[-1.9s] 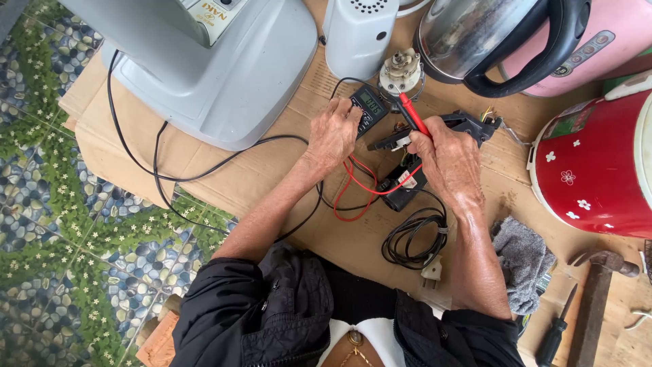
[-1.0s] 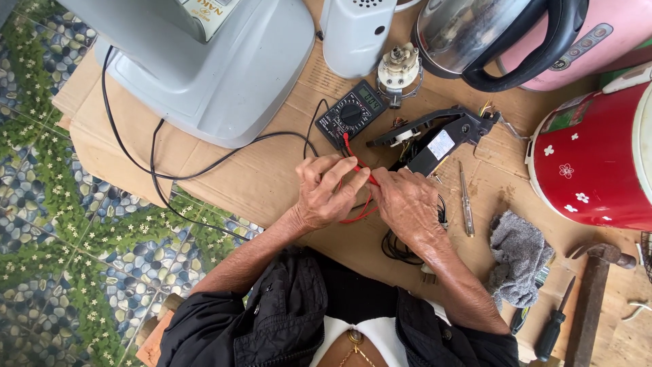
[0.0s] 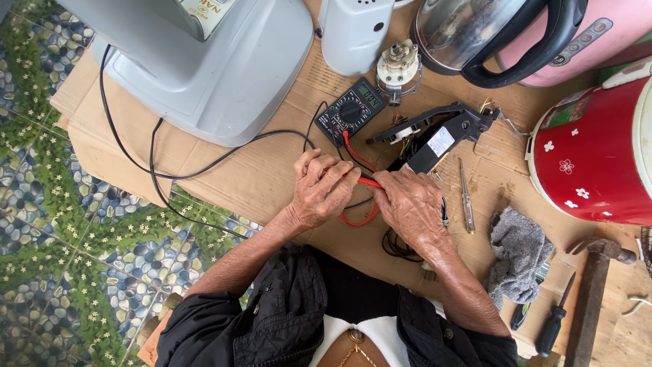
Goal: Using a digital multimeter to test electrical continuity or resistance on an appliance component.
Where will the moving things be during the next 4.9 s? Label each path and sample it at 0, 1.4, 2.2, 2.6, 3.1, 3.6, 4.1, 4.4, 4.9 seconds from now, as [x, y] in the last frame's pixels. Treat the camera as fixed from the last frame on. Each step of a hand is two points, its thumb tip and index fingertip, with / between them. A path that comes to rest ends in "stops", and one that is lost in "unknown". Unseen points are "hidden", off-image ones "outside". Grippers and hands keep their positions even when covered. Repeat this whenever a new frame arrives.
red multimeter probe: [369, 182] [342, 166] [366, 170] [368, 172] [383, 173] [395, 164] [400, 172] [452, 153] [471, 131]
black multimeter probe: [365, 174] [411, 145] [363, 191] [375, 184] [379, 187] [387, 182] [384, 166] [376, 153] [384, 147]
left hand: [349, 177]/[359, 172] [329, 171]/[343, 162] [382, 206]/[382, 176] [367, 181]/[384, 181] [376, 187]/[383, 181] [402, 235]/[405, 228] [369, 177]/[378, 169] [362, 167]/[369, 157] [367, 151]/[380, 146]
right hand: [373, 187]/[378, 183] [421, 159]/[413, 160] [381, 180]/[375, 168] [377, 186]/[382, 166] [389, 187]/[383, 174] [399, 180]/[392, 170] [405, 186]/[411, 173] [455, 175]/[448, 169] [489, 153]/[483, 151]

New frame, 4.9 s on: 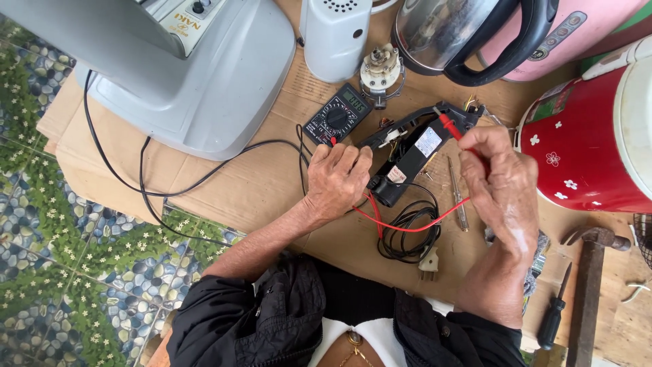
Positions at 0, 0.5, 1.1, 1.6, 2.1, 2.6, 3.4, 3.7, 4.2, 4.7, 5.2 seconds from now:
red multimeter probe: [453, 131] [435, 140] [422, 143] [415, 147] stops
left hand: [354, 155]/[366, 150] [356, 149]/[370, 153] [365, 166]/[365, 163] [360, 164]/[362, 165] [363, 161]/[362, 164] [364, 157]/[360, 166] [365, 156]/[357, 167] [365, 159]/[360, 164] stops
right hand: [473, 151]/[466, 149] [459, 153]/[444, 147] [427, 144]/[438, 155] [420, 148]/[430, 156] [423, 151]/[426, 151] stops

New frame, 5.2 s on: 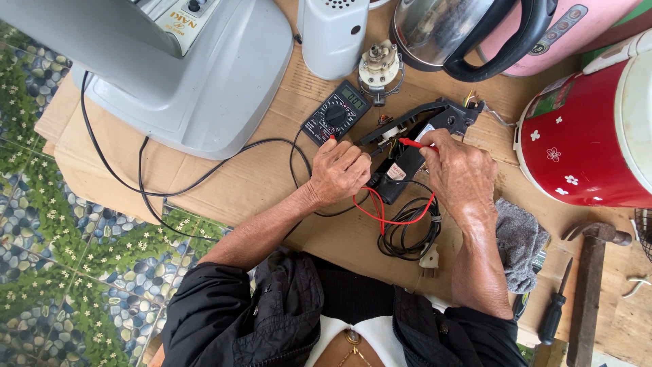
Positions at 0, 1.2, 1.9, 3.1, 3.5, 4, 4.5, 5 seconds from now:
black multimeter probe: [374, 152] [374, 153] [373, 153] [375, 171] stops

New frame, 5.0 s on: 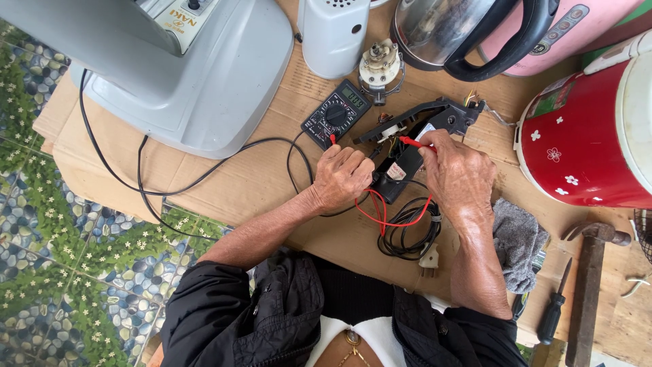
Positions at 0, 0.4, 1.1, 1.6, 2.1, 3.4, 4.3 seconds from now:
black multimeter probe: [376, 170] [376, 170] [375, 169] [376, 169] [377, 169] [375, 153] [374, 154]

